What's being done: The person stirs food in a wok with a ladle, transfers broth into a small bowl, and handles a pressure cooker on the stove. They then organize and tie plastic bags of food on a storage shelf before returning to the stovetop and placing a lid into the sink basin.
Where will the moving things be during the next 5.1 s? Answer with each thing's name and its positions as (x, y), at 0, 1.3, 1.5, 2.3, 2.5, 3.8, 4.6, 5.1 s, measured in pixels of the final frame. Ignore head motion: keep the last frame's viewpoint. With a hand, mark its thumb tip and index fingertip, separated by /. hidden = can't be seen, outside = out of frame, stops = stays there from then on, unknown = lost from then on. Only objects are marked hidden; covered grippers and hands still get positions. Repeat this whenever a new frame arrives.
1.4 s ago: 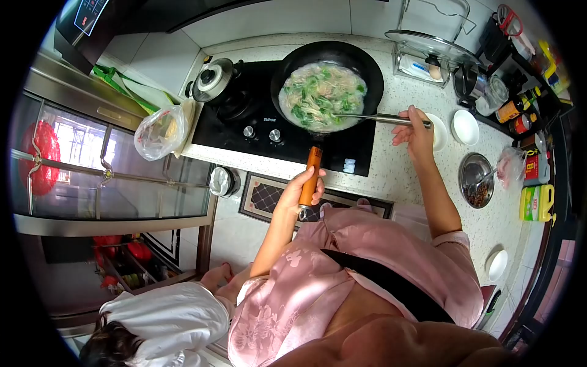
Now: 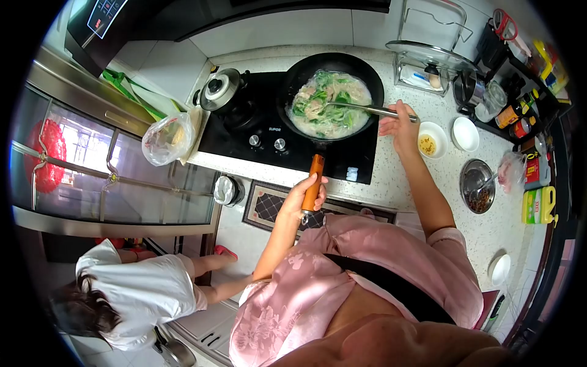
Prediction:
long-handled steel spatula: (362, 107) (376, 115) (378, 105) (363, 117) (377, 109) (370, 109) (359, 108) (352, 128)
left hand: (313, 174)/(324, 181) (313, 174)/(324, 181) (313, 174)/(324, 181) (313, 173)/(325, 181) (313, 174)/(325, 181) (314, 174)/(325, 181) (312, 173)/(326, 181) (283, 149)/(273, 151)
right hand: (400, 101)/(389, 107) (415, 110)/(403, 117) (412, 106)/(402, 113) (399, 109)/(388, 118) (417, 106)/(405, 113) (394, 156)/(391, 150) (380, 147)/(376, 141) (367, 168)/(371, 144)

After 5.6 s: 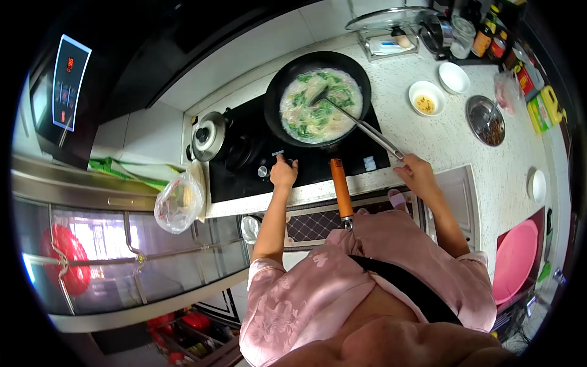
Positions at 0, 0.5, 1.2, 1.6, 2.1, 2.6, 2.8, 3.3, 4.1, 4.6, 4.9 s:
long-handled steel spatula: (355, 120) (359, 121) (359, 121) (359, 121) (359, 121) (359, 121) (359, 121) (359, 121) (384, 73) (384, 67) (384, 79)
small white bowl of yellow seasoning: (426, 99) (426, 99) (426, 99) (426, 99) (426, 100) (428, 102) (428, 103) (430, 105) (411, 143) (304, 155) (284, 149)
left hand: (296, 161)/(283, 159) (293, 168)/(292, 159) (324, 177)/(355, 186) (343, 177)/(355, 181) (347, 178)/(352, 186) (325, 175)/(357, 178) (337, 186)/(357, 185) (425, 110)/(422, 114) (401, 148)/(398, 142) (281, 162)/(293, 154) (262, 158)/(274, 150)
right hand: (399, 170)/(399, 155) (414, 185)/(415, 176) (442, 165)/(441, 159) (435, 114)/(440, 113) (438, 108)/(435, 107) (441, 105)/(441, 109) (446, 105)/(450, 99) (390, 155)/(378, 142) (422, 88)/(416, 82) (438, 66)/(430, 72) (468, 81)/(454, 83)

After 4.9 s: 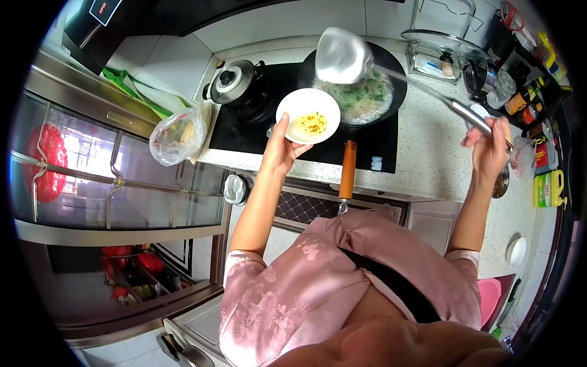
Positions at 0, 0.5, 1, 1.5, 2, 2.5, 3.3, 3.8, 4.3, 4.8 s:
long-handled steel spatula: (427, 90) (401, 117) (428, 106) (431, 91) (415, 90) (425, 78) (427, 89) (416, 112) (416, 102) (422, 96)
small white bowl of yellow seasoning: (308, 116) (317, 106) (329, 101) (340, 99) (331, 96) (304, 103) (323, 108) (332, 107) (331, 109) (332, 101)
left hand: (285, 115)/(297, 114) (291, 98)/(302, 102) (304, 95)/(307, 97) (324, 91)/(318, 96) (314, 91)/(315, 101) (282, 103)/(292, 109) (302, 102)/(305, 107) (312, 101)/(308, 105) (312, 102)/(306, 107) (313, 94)/(307, 98)
right hand: (499, 123)/(487, 119) (466, 161)/(461, 152) (490, 140)/(487, 132) (490, 86)/(486, 98) (477, 67)/(465, 79) (466, 108)/(466, 102) (501, 105)/(489, 106) (468, 150)/(469, 139) (474, 101)/(471, 111) (485, 132)/(483, 121)

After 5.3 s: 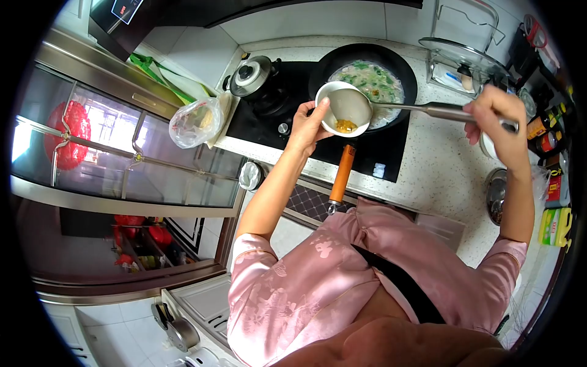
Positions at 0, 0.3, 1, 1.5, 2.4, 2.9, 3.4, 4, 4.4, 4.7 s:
long-handled steel spatula: (417, 107) (410, 106) (416, 83) (439, 74) (410, 99) (431, 64) (442, 72) (450, 69) (446, 79) (444, 78)
small white bowl of yellow seasoning: (343, 109) (334, 104) (300, 104) (311, 102) (333, 104) (334, 104) (347, 112) (355, 110) (434, 128) (452, 146)
left hand: (326, 98)/(320, 104) (317, 95)/(320, 108) (274, 108)/(290, 111) (290, 104)/(297, 111) (315, 94)/(312, 104) (302, 106)/(319, 110) (308, 114)/(320, 117) (319, 110)/(325, 113) (386, 131)/(391, 133) (428, 142)/(428, 148)
right hand: (475, 112)/(472, 121) (476, 87)/(465, 99) (453, 118)/(453, 112) (501, 86)/(487, 87) (471, 77)/(464, 93) (495, 64)/(480, 68) (477, 107)/(474, 104) (510, 77)/(496, 78) (471, 79)/(468, 90) (467, 76)/(465, 88)

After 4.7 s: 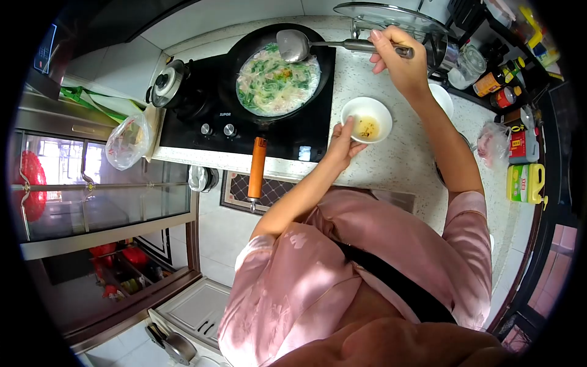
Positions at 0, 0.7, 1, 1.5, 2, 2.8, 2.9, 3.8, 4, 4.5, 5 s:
black wok with wooden handle: (279, 74) (279, 74) (279, 74) (268, 74) (266, 75) (267, 76) (266, 76) (268, 75) (270, 75) (277, 75) (279, 75)
long-handled steel spatula: (343, 44) (327, 63) (290, 93) (312, 56) (281, 85) (295, 58) (290, 61) (306, 75) (294, 100) (292, 107) (292, 107)
small white bowl of yellow seasoning: (366, 120) (378, 115) (390, 106) stops
left hand: (351, 117)/(354, 122) (374, 115)/(370, 118) (292, 155)/(309, 161) (258, 157)/(269, 161) (258, 159)/(266, 161) (262, 160)/(270, 164) (263, 160)/(271, 164) (265, 160)/(271, 163) (266, 161)/(273, 165) (265, 160)/(270, 165) (261, 157)/(273, 162)
right hand: (373, 36)/(374, 51) (344, 68)/(351, 73) (311, 96)/(317, 97) (307, 77)/(319, 78) (300, 80)/(304, 93) (299, 72)/(305, 73) (293, 73)/(298, 74) (325, 122)/(321, 113) (307, 139)/(302, 125) (422, 179)/(421, 173) (452, 184)/(450, 185)

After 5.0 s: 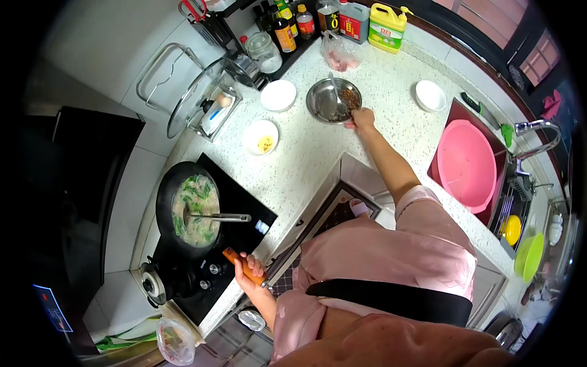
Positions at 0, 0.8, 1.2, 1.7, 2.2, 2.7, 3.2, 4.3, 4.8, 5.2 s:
black wok with wooden handle: (190, 209) (188, 202) (182, 214) (181, 220) (187, 211) (237, 153) (323, 108) (344, 107) stops
long-handled steel spatula: (216, 217) (216, 217) (216, 217) (216, 217) (216, 217) (248, 187) (319, 147) (340, 143) (344, 147) (344, 147)
small white bowl of yellow seasoning: (261, 138) (261, 138) (260, 138) (240, 127) stops
shallow steel dish of chopped seasoning: (334, 100) (382, 72) stops
left hand: (234, 260)/(242, 255) (233, 261)/(242, 256) (235, 260)/(242, 258) (237, 259)/(242, 256) (246, 264)/(243, 261) (281, 250)/(275, 246) (327, 212)/(323, 205) (329, 181)/(335, 184) (297, 249)/(307, 248) (312, 295)/(317, 291)
right hand: (352, 110)/(352, 112) (372, 94)/(366, 102) (268, 140)/(272, 140) (245, 136)/(249, 141) (307, 157)/(306, 162) (327, 179)/(333, 191) (377, 188)/(388, 195) (373, 177)/(381, 176) (357, 207)/(359, 202) (339, 275)/(338, 273)

